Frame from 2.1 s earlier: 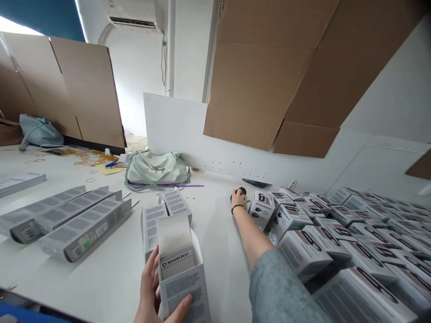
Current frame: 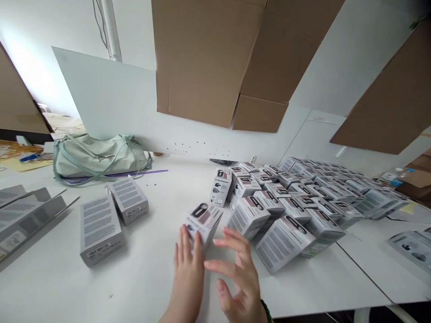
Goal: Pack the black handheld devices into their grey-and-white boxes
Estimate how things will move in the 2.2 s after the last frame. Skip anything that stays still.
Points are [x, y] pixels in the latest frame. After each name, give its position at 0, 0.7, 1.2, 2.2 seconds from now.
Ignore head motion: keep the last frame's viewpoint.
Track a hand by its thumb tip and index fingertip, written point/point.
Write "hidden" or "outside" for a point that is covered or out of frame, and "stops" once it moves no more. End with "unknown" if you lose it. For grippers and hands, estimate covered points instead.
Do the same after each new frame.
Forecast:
grey-and-white product box: [203, 224] [228, 200] stops
grey-and-white product box: [128, 198] [124, 196] [177, 219] [182, 257]
left hand: [197, 257]/[199, 235] [151, 186]/[141, 180] [180, 235]/[190, 218] [22, 228]/[9, 211]
right hand: [216, 277]/[201, 268] [190, 293]/[176, 304] [206, 233]/[211, 211] [185, 260]/[190, 231]

